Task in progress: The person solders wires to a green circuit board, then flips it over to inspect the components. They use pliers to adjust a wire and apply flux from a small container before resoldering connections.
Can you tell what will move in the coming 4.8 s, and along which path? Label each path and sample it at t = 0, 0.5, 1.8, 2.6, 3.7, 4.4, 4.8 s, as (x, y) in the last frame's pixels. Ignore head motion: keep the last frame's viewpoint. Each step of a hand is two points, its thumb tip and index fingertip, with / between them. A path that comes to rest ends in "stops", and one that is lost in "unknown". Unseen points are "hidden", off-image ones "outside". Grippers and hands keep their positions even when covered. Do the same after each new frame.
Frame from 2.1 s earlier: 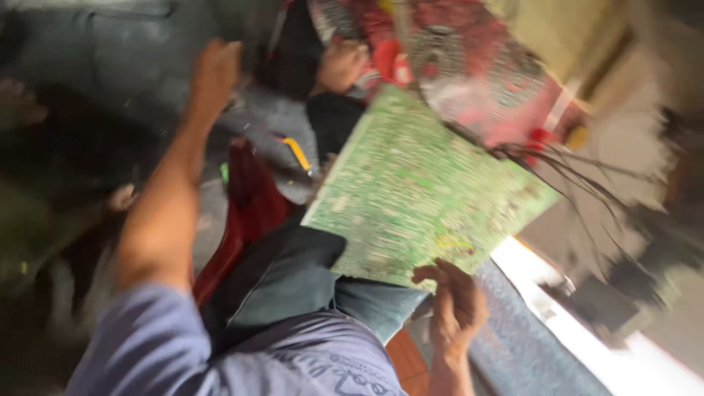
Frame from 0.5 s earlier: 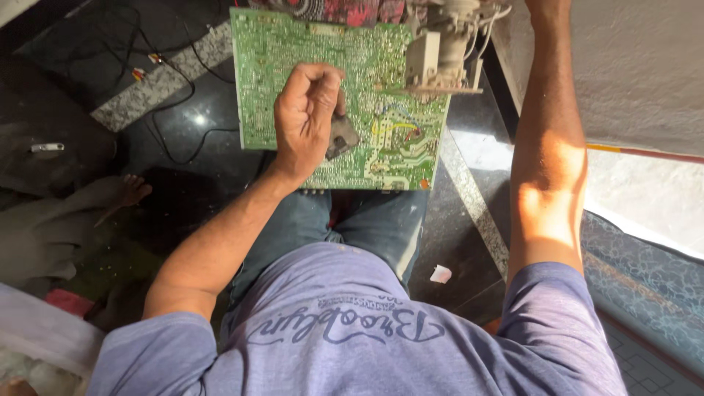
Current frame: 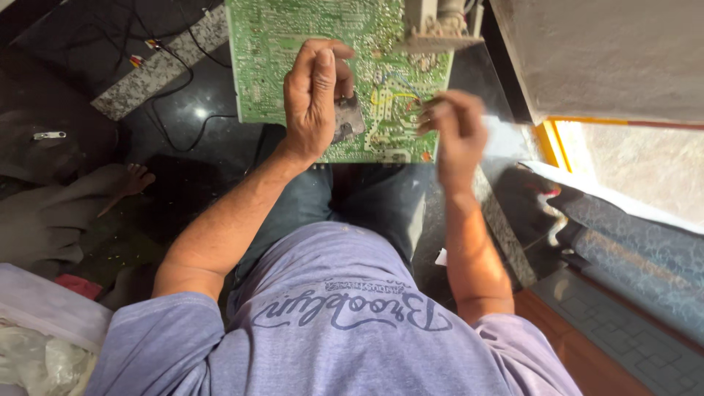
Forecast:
small metal heat sink with transistor: (348, 117) (372, 166) (429, 179) (424, 179) stops
left hand: (325, 59)/(349, 60) (365, 108)/(398, 107) (408, 202)/(415, 193) (407, 202)/(412, 194) stops
right hand: (444, 107)/(444, 95) (365, 186)/(381, 170) (409, 195)/(433, 182) (406, 197)/(426, 183) (402, 194)/(422, 182) stops

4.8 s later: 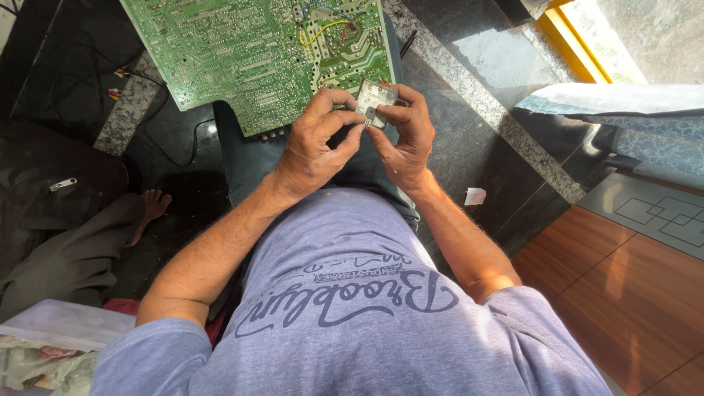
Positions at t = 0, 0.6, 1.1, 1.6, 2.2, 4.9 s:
green and brown circuit board: (262, 41) (262, 41) (262, 41) (262, 41) (261, 18) (278, 13)
small metal heat sink with transistor: (376, 101) (369, 110) (370, 114) (369, 121) outside (398, 99)
left hand: (362, 131)/(362, 118) (358, 140)/(361, 128) (361, 146)/(359, 135) (351, 136)/(352, 133) outside outside
right hand: (365, 128)/(380, 106) (360, 135)/(374, 113) (359, 140)/(374, 117) (359, 143)/(369, 101) outside (413, 84)/(405, 90)

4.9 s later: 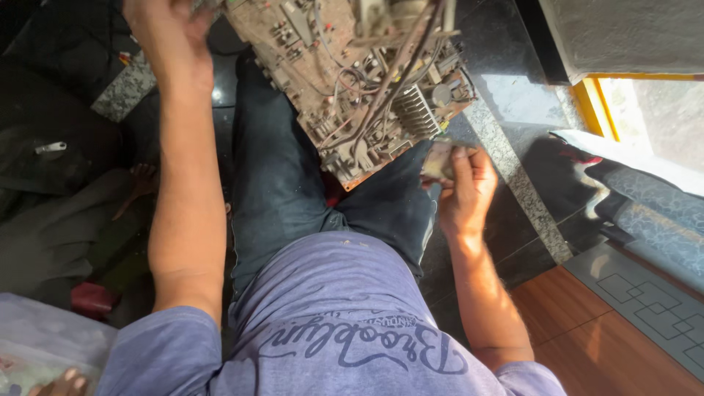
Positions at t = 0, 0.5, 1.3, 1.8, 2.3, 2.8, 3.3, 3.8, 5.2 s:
green and brown circuit board: (347, 61) (347, 62) (351, 61) (332, 64) (325, 64) (333, 62) (337, 59) (335, 57) (313, 77)
small metal heat sink with transistor: (440, 162) (429, 133) (402, 110) (379, 85) (371, 86) (386, 85) (396, 76) (395, 74) (350, 86)
left hand: outside (372, 98)/(342, 64) (395, 55)/(403, 42) (354, 61)/(351, 50) (335, 76)/(351, 54) (340, 75)/(354, 53) (350, 60)/(362, 40) (359, 50)/(371, 30) (304, 89)/(321, 67)
right hand: (459, 152)/(449, 154) (441, 132)/(454, 95) (409, 99)/(395, 81) (386, 72)/(365, 54) (378, 67)/(357, 56) (397, 64)/(381, 50) (411, 54)/(396, 38) (407, 52)/(392, 35) (357, 76)/(350, 58)

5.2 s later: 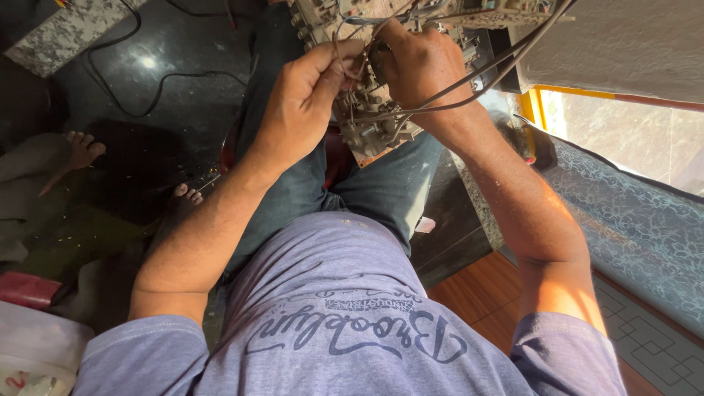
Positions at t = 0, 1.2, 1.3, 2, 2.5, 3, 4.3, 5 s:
green and brown circuit board: (385, 44) (386, 44) (392, 49) (402, 31) (388, 42) (380, 37) (384, 18) (380, 19)
small metal heat sink with transistor: (377, 63) hidden hidden (356, 66) (350, 66) (344, 66) (332, 68) (339, 73)
left hand: (346, 58)/(366, 38) (356, 96)/(368, 36) (353, 101)/(362, 43) (344, 107)/(343, 44) (331, 107)/(333, 54) (342, 111)/(341, 60) (330, 99)/(333, 40) (338, 101)/(343, 44)
right hand: (386, 54)/(383, 35) (395, 84)/(384, 49) (389, 79)/(385, 40) (482, 91)/(482, 79) (479, 74)/(486, 60) (468, 78)/(474, 64) (443, 101)/(454, 85) (452, 101)/(458, 87)

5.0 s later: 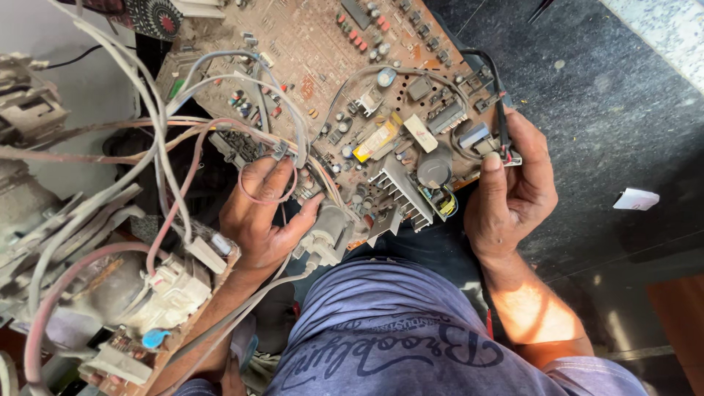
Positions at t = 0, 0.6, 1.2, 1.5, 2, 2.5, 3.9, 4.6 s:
green and brown circuit board: (336, 99) (334, 95) (335, 94) (334, 95) (334, 95) (335, 96) (349, 131) (351, 130)
small metal heat sink with transistor: (303, 181) (299, 179) (300, 179) (301, 180) (301, 180) (301, 179) (321, 172) (312, 168)
left hand: (320, 199)/(290, 159) (314, 202)/(285, 160) (316, 198)/(288, 161) (319, 198)/(288, 159) (318, 198)/(289, 159) (316, 197)/(288, 157) (317, 207)/(293, 157) (299, 197)/(274, 146)
right hand: (493, 154)/(508, 123) (489, 155)/(505, 125) (487, 155)/(502, 123) (488, 154)/(503, 124) (490, 154)/(503, 125) (492, 154)/(505, 125) (543, 160)/(494, 150) (507, 178)/(471, 155)

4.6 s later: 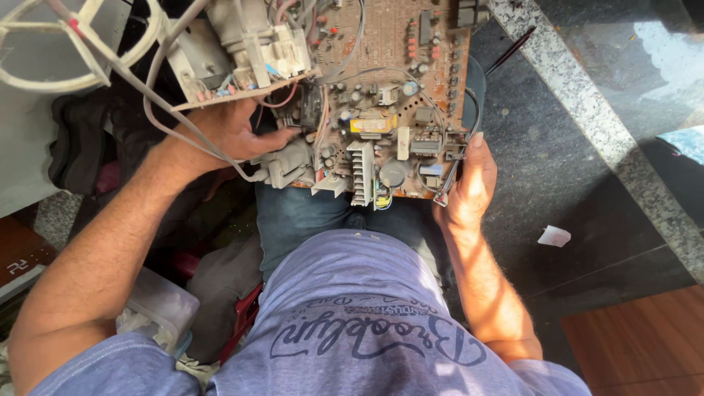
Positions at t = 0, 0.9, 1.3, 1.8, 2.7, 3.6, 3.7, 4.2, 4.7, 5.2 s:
green and brown circuit board: (357, 77) (362, 75) (361, 73) (363, 79) (377, 73) (372, 82) (371, 82) (358, 75) stops
small metal heat sink with transistor: (311, 110) (305, 100) (304, 103) (299, 108) hidden hidden hidden (319, 105) (302, 98) (300, 101)
left hand: (291, 139)/(283, 77) (300, 120)/(284, 65) (297, 126)/(283, 76) (293, 134)/(277, 74) (336, 125)/(323, 37) (318, 128)/(318, 61) (309, 131)/(309, 71) (299, 121)/(298, 76) stops
right hand: (482, 139)/(451, 124) (481, 136)/(448, 125) (481, 140)/(451, 129) (478, 147)/(449, 143) (509, 122)/(488, 100) (503, 130)/(475, 127) (501, 130)/(473, 123) (483, 133)/(453, 128) (470, 135)/(442, 128) (473, 133)/(444, 127)

